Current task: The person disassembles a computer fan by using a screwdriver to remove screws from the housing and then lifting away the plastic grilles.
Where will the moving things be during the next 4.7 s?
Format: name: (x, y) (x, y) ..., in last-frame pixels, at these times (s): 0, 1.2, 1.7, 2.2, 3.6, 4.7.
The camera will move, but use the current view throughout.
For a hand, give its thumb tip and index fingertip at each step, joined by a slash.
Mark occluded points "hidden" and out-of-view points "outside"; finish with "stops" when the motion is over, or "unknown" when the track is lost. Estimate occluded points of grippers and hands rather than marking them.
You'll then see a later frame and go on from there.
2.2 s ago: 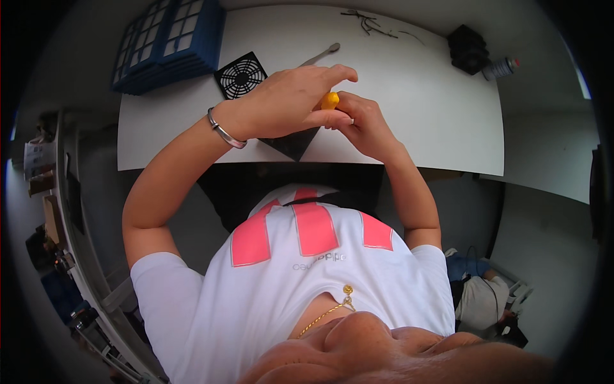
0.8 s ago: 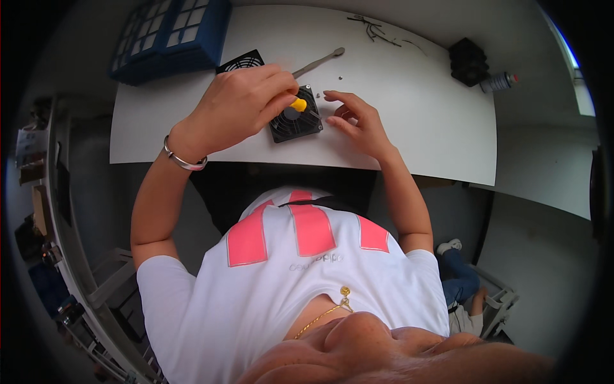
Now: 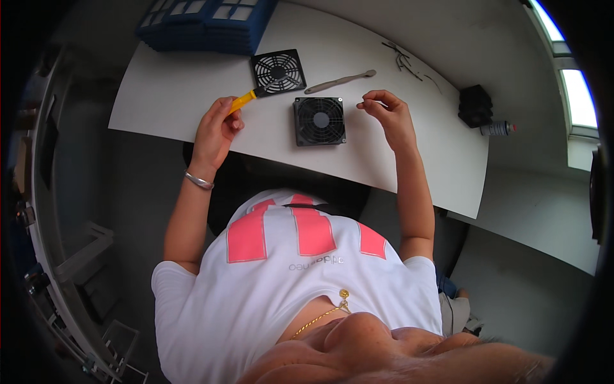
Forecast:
yellow-handled screwdriver: (249, 96) (255, 103) (276, 103) (294, 104) hidden (298, 101)
black square computer fan: (319, 121) (319, 121) (327, 138) stops
small metal screw: (363, 103) (300, 105) (305, 114) (305, 114) hidden (310, 113)
left hand: (225, 99)/(237, 101) (229, 105)/(242, 101) (270, 99)/(268, 94) (299, 106)/(294, 97) (309, 108)/(312, 99) (298, 100)/(274, 92)
right hand: (365, 100)/(363, 99) (306, 106)/(303, 101) (312, 118)/(310, 111) (309, 119)/(309, 111) (315, 114)/(307, 109) (329, 130)/(327, 112)

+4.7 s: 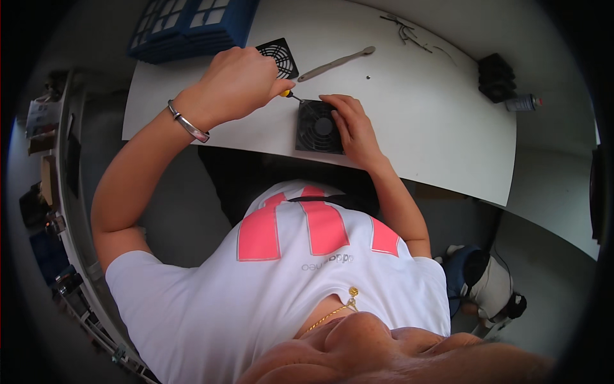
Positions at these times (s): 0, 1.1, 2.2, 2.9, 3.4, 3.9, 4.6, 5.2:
yellow-handled screwdriver: (286, 92) (298, 89) (289, 82) (283, 87) (279, 91) (273, 97) (281, 92) (283, 93)
left hand: (285, 91)/(261, 87) (302, 76)/(300, 66) (284, 78)/(272, 73) (293, 96)/(294, 91) (280, 97)/(266, 99) (284, 90)/(265, 109) (281, 93)/(264, 100) (278, 95)/(271, 95)

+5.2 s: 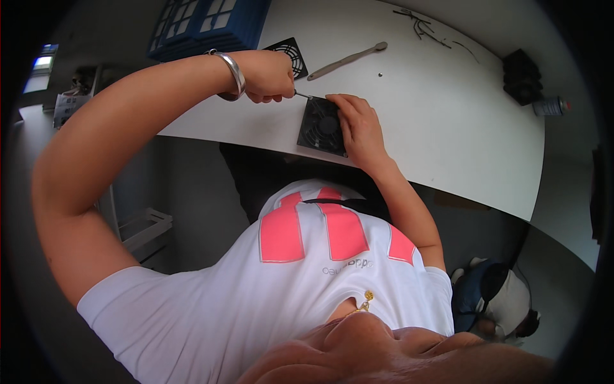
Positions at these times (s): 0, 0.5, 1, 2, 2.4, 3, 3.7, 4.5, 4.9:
yellow-handled screwdriver: (293, 91) (301, 95) (303, 100) (305, 109) (296, 107) (295, 102) (293, 105) (269, 122) (273, 130)
black square computer fan: (325, 126) (326, 126) (329, 126) (337, 123) (333, 123) (329, 123) (328, 120) (330, 124) (341, 118)
small metal screw: (311, 98) (311, 98) (319, 97) (332, 95) (330, 94) (344, 88) stops
small metal screw: (380, 74) (380, 74) (380, 74) (380, 74) (382, 71) (322, 122) (307, 134) (314, 127) (314, 127)
left hand: (286, 93)/(282, 94) (288, 98)/(289, 87) (284, 108)/(289, 105) (316, 114)/(313, 103) (306, 109)/(305, 104) (303, 105)/(303, 99) (301, 109)/(301, 101) (273, 125)/(276, 110) (270, 136)/(278, 122)
right hand: (342, 114)/(333, 97) (343, 114)/(333, 97) (345, 113)/(338, 96) (368, 107)/(365, 114) (391, 77)/(392, 65) (334, 124)/(331, 120) (314, 138)/(311, 130) (320, 142)/(310, 120) (318, 128)/(320, 106)

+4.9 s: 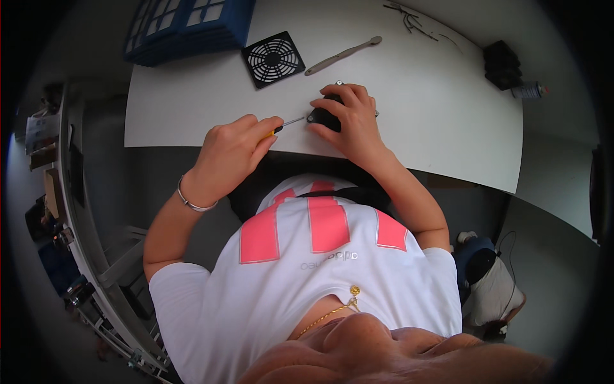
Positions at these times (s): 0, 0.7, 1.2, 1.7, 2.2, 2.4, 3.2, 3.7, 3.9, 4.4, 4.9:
yellow-handled screwdriver: (273, 131) (302, 120) (304, 119) (300, 115) (296, 111) (302, 115) (303, 109) (305, 111) (313, 98) (282, 112) (283, 124)
left hand: (270, 138)/(279, 122) (281, 131)/(290, 121) (286, 130)/(288, 122) (294, 132)/(297, 127) (289, 122)/(277, 110) (293, 116)/(277, 110) (293, 112)/(287, 102) (304, 125)/(308, 114) (319, 107)/(312, 92) (284, 117)/(273, 110) (290, 121)/(277, 120)
right hand: (315, 126)/(316, 104) (311, 124)/(312, 113) (312, 124)/(311, 115) (312, 123)/(312, 114) (310, 120)/(310, 115) (310, 122)/(311, 115) (309, 123)/(304, 111) (316, 120)/(306, 114) (313, 120)/(308, 113) (330, 102)/(318, 94) (330, 118)/(316, 113)

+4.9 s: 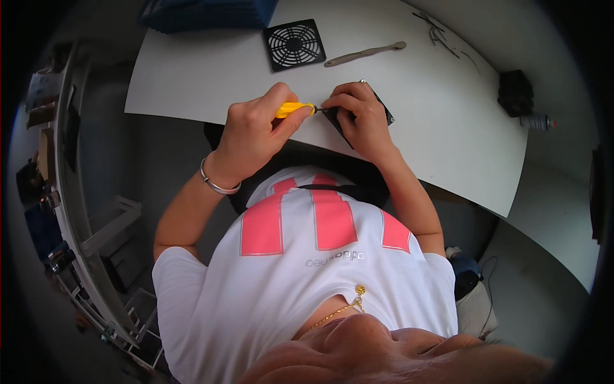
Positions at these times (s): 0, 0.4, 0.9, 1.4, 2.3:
yellow-handled screwdriver: (298, 109) (385, 93) (289, 113) (282, 78) (288, 102)
small metal screw: (324, 109) (324, 109) (324, 109) (329, 109) (337, 109)
left hand: (306, 107)/(292, 105) (371, 97)/(367, 87) (290, 109)/(280, 109) (271, 68)/(271, 76) (283, 99)/(282, 96)
right hand: (342, 112)/(330, 105) (338, 113)/(336, 104) (328, 115)/(330, 105) (333, 110)/(337, 105) (345, 120)/(339, 103)

